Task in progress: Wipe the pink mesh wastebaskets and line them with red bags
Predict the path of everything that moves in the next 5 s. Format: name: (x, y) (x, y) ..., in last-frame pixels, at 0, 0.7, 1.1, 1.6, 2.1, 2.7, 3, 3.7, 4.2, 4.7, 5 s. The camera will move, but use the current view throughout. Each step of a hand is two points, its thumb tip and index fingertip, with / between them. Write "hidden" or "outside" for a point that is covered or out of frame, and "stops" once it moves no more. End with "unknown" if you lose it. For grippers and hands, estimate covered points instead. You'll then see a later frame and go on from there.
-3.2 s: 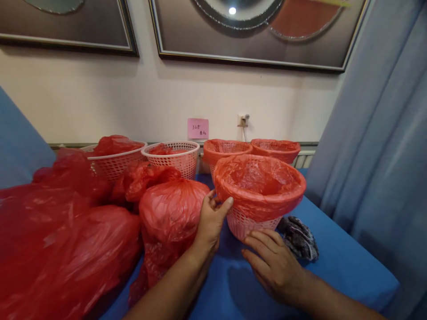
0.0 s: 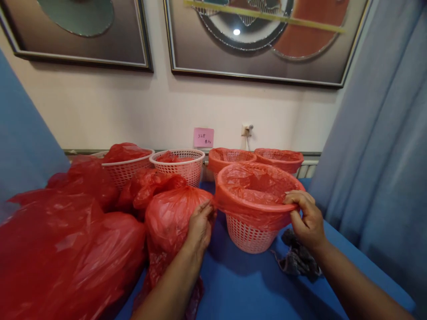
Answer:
pink mesh wastebasket: (256, 211) (258, 208) (262, 204) (264, 208) (255, 206) (253, 206) (261, 213) (261, 218) (270, 223) (273, 223) (273, 223)
red liner bag: (259, 192) (260, 187) (264, 183) (264, 186) (256, 186) (255, 186) (264, 191) (263, 199) (270, 203) stops
left hand: (215, 206)/(211, 201) (234, 201)/(246, 203) (253, 223)/(267, 214) (231, 202)/(235, 206) (221, 209)/(226, 211) (237, 178)/(221, 185) (243, 186)/(243, 195) (243, 201)/(244, 212) (248, 206)/(248, 215) (255, 219)/(247, 225) (252, 214)/(247, 223)
right hand: (292, 209)/(286, 206) (263, 208)/(273, 210) (273, 215)/(266, 195) (290, 205)/(284, 193) (264, 209)/(263, 208) (265, 207)/(266, 211) (268, 217)/(270, 222) (271, 192)/(271, 192) (278, 207)/(273, 209) (293, 205)/(273, 192) (271, 215)/(292, 231)

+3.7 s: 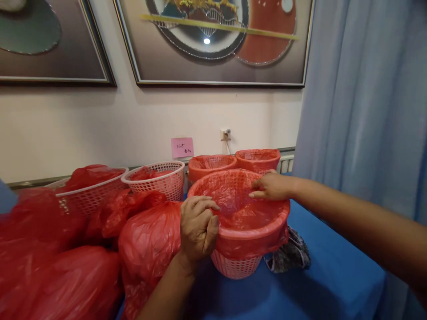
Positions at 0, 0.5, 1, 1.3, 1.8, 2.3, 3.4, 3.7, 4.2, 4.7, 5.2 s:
pink mesh wastebasket: (238, 227) (242, 233) (242, 232) (244, 232) (242, 231) (250, 226) (302, 194) (297, 194) stops
red liner bag: (239, 206) (242, 212) (244, 213) (244, 212) (243, 212) (251, 199) (305, 174) (299, 177) (297, 175) stops
left hand: (213, 215)/(218, 226) (218, 219)/(221, 228) (223, 233)/(220, 240) (221, 228)/(220, 237) (228, 240)/(204, 209) (212, 251)/(203, 232) (226, 267)/(229, 266) (232, 256)/(232, 250) (252, 168)/(258, 169) (258, 184)/(259, 185) (262, 193)/(264, 194)
right hand: (248, 197)/(250, 196) (246, 216)/(247, 217) (259, 212)/(246, 199) (245, 224)/(270, 234) (281, 244)/(268, 226) (288, 218)/(287, 220) (314, 195)/(317, 190) (332, 196)/(337, 196) (329, 194)/(332, 194) (330, 192)/(334, 193) (318, 189)/(321, 188)

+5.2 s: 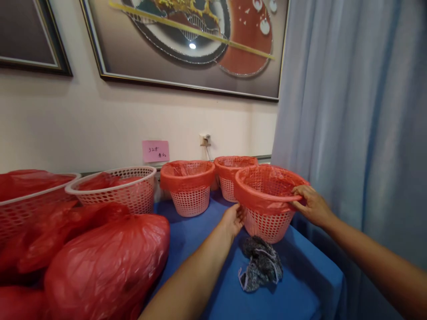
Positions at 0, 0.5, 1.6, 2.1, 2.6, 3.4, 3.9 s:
pink mesh wastebasket: (269, 204) (246, 212) stops
red liner bag: (270, 187) (255, 194) stops
large filled red bag: (21, 304) (21, 304) (21, 304) outside outside outside outside
left hand: (240, 204)/(242, 205) (223, 261)/(222, 262) outside outside unknown
right hand: (290, 199)/(293, 198) (297, 212)/(301, 192) (182, 309)/(181, 301) (180, 319)/(176, 317) outside/(172, 319) (177, 313)/(169, 313) outside

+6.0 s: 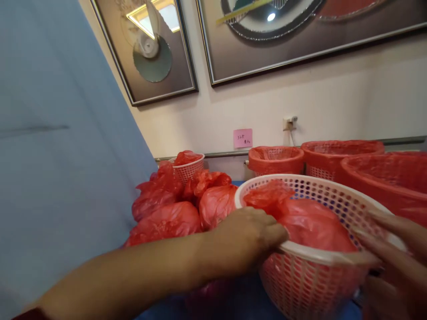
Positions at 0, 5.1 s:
small filled red bag: (307, 227) (185, 170)
left hand: (280, 247)/(274, 250) (163, 161)/(167, 156)

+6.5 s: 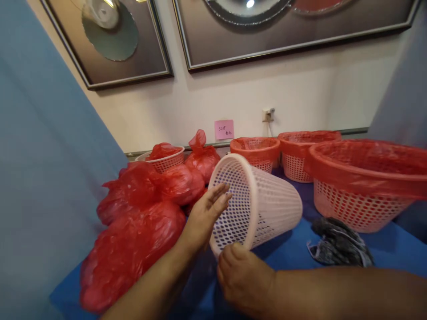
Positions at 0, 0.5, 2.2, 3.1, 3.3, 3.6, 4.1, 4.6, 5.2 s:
pale pink mesh wastebasket: (254, 206) (255, 208) (240, 196) (248, 193) (248, 192) (247, 191) (257, 190) (250, 192) (250, 191)
gray cleaning cloth: (340, 244) (340, 244) (265, 195) (290, 183) (271, 189) (287, 185) (254, 213) (280, 189) (298, 193)
left hand: (226, 193)/(230, 186) (243, 202)/(241, 196) (253, 224)/(253, 212) (253, 225)/(254, 213) unknown
right hand: (217, 276)/(223, 276) (290, 270)/(282, 266) (265, 212)/(268, 194) (285, 192)/(287, 179) (268, 210)/(269, 193) (282, 196)/(282, 183) (257, 239)/(248, 226) (278, 206)/(281, 191) (294, 190)/(298, 185)

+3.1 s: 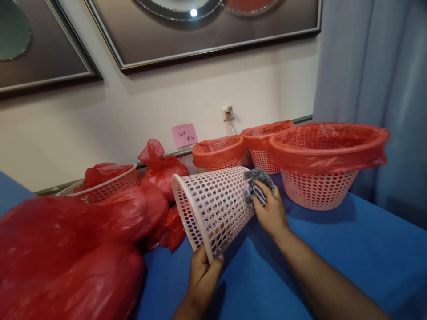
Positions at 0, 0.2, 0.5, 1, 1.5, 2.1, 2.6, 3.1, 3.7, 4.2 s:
pale pink mesh wastebasket: (215, 209) (215, 208) (215, 206) (226, 203) (218, 207) (218, 206) (222, 199) (224, 196) (221, 203) (224, 200)
gray cleaning cloth: (258, 186) (236, 199) (255, 188) (221, 237) (246, 196) (269, 193) (266, 189) (230, 217) (246, 198) (232, 228)
right hand: (255, 196)/(255, 180) (239, 226)/(236, 204) (254, 201)/(251, 186) (230, 272)/(213, 262) (251, 216)/(249, 197) (265, 191)/(268, 183) (261, 197)/(264, 185) (244, 234)/(236, 216) (252, 217)/(250, 199) (243, 261)/(227, 243)

